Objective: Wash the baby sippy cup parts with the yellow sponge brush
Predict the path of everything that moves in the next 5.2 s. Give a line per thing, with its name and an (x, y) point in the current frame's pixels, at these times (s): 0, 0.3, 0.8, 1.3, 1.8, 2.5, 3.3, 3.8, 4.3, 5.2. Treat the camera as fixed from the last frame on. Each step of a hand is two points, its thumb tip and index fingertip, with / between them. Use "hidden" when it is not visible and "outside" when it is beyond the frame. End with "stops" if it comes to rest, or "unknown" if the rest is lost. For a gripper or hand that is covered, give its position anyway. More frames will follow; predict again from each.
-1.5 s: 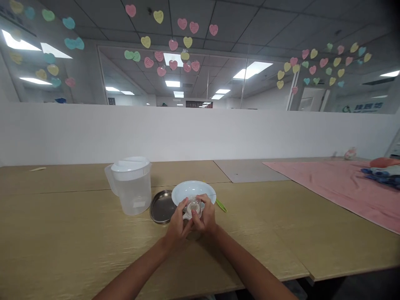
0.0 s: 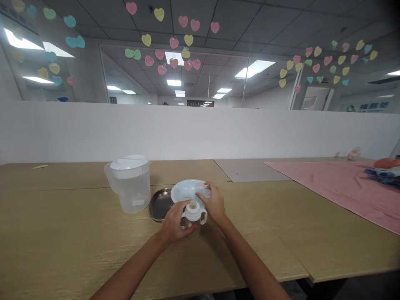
clear sippy cup body with white handles: (194, 219) (195, 219) (194, 221) (194, 224) (195, 225) (194, 227) (192, 227) (192, 226) (192, 226) (193, 223)
white screw collar with spout: (194, 208) (194, 208) (194, 209) (193, 207) (195, 206) (194, 210) (192, 209) (190, 208) (201, 190) (210, 186)
clear plastic dome cap: (204, 191) (200, 197) hidden hidden hidden hidden hidden hidden hidden (191, 199)
left hand: (196, 224)/(191, 202) (196, 225)/(192, 202) (196, 226)/(191, 201) (195, 226)/(186, 197) (196, 227)/(190, 198) (193, 227)/(192, 204) (195, 229)/(185, 195) (193, 227)/(183, 193) (193, 226)/(183, 193) (195, 229)/(188, 197)
right hand: (199, 191)/(204, 184) (196, 200)/(196, 195) (203, 192)/(199, 187) (185, 215)/(194, 207) (190, 220)/(191, 206) (194, 224)/(187, 207) (199, 208)/(191, 196) (197, 210)/(192, 184) (197, 197)/(197, 186) (204, 187)/(208, 182)

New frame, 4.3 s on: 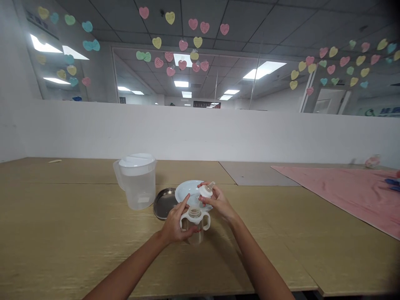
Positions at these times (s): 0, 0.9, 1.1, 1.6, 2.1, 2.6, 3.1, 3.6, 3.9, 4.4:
translucent plastic pitcher with lid: (139, 181) (139, 181) (139, 181) (139, 181) (139, 181) (139, 181) (148, 178) (157, 176) (161, 175) (160, 177)
white screw collar with spout: (206, 191) (215, 188) (209, 193) (212, 192) (211, 194) (211, 193) hidden hidden hidden (198, 202)
left hand: (197, 227)/(188, 193) (199, 230)/(193, 197) (199, 230)/(194, 197) (199, 230)/(195, 198) (200, 230)/(194, 197) (191, 218)/(182, 190) unknown
right hand: (202, 198)/(202, 187) (209, 189)/(213, 183) (203, 193)/(206, 190) (204, 193)/(211, 193) (206, 194)/(211, 189) (209, 195)/(209, 191) (211, 194)/(205, 183) (206, 197)/(205, 196) (207, 198)/(205, 194) (210, 191)/(208, 193)

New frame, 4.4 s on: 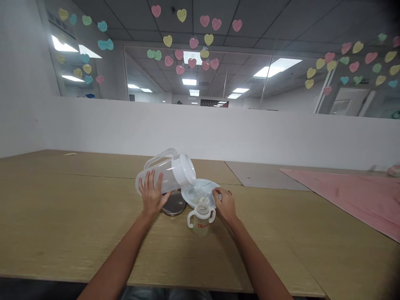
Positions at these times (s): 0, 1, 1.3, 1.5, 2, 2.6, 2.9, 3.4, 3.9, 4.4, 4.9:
translucent plastic pitcher with lid: (168, 174) hidden hidden hidden (147, 175) stops
yellow sponge brush with green handle: hidden hidden (231, 185) (223, 182) (211, 192) (210, 192) (207, 192) (209, 185) (215, 183) (213, 188) (213, 186)
clear plastic dome cap: (203, 196) (203, 196) (203, 196) (203, 196) (203, 196) (190, 197) (190, 192) (177, 186) (176, 193) (175, 194) (175, 183)
right hand: (215, 190)/(214, 192) (228, 204)/(227, 205) (238, 198)/(236, 195) (240, 192)/(234, 186) (228, 194)/(221, 189) (228, 195)/(220, 191) (227, 195)/(218, 190) (229, 192)/(223, 187) (232, 195)/(226, 188) stops

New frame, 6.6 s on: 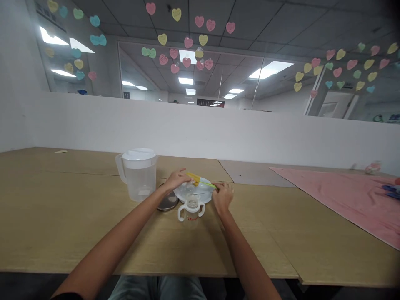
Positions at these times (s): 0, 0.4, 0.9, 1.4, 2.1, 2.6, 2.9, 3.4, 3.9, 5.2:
yellow sponge brush with green handle: (202, 182) (201, 182) (206, 184) (205, 188) (207, 184) (208, 184) (208, 184) (195, 186) (204, 182) (204, 182)

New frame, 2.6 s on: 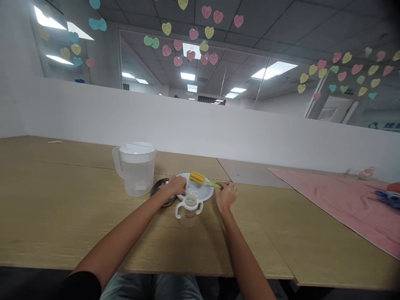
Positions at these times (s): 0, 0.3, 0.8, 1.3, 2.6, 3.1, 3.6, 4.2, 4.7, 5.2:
yellow sponge brush with green handle: (206, 182) (206, 182) (193, 183) (203, 179) (203, 179) (207, 184) (203, 192) (203, 178) (196, 185) (190, 180)
left hand: (186, 193)/(184, 192) (185, 194)/(185, 190) (179, 186)/(177, 183) (164, 182)/(165, 180) (163, 191)/(165, 186) (164, 186)/(167, 185) (172, 189)/(175, 189) (168, 186)/(170, 186) (169, 187)/(172, 187) (171, 187)/(170, 176)
right hand: (222, 190)/(216, 184) (221, 190)/(216, 184) (214, 191)/(205, 185) (218, 192)/(212, 183) (219, 191)/(213, 183) (224, 188)/(218, 185) (219, 188)/(214, 190) (221, 189)/(214, 181) (213, 187)/(205, 183) (209, 185)/(203, 181)

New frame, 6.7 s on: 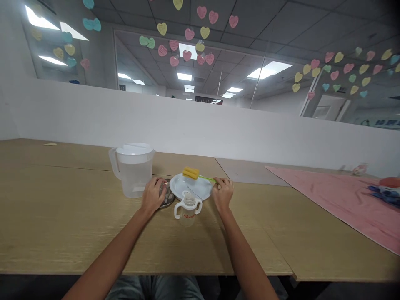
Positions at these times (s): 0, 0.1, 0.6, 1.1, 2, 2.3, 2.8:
yellow sponge brush with green handle: (200, 176) (199, 181) (196, 190) (193, 189) (195, 187) (195, 185) (194, 183)
white screw collar with spout: (187, 195) (187, 195) (185, 194) (183, 194) (181, 190) (178, 185) (168, 178)
left hand: (165, 186)/(167, 184) (169, 187)/(172, 185) (175, 192)/(177, 192) (180, 196)/(185, 192) (180, 194)/(182, 190) (177, 191)/(178, 189) (167, 183)/(164, 175)
right hand: (219, 185)/(212, 179) (219, 186)/(212, 181) (213, 190)/(209, 189) (211, 191)/(207, 189) (214, 189)/(209, 188) stops

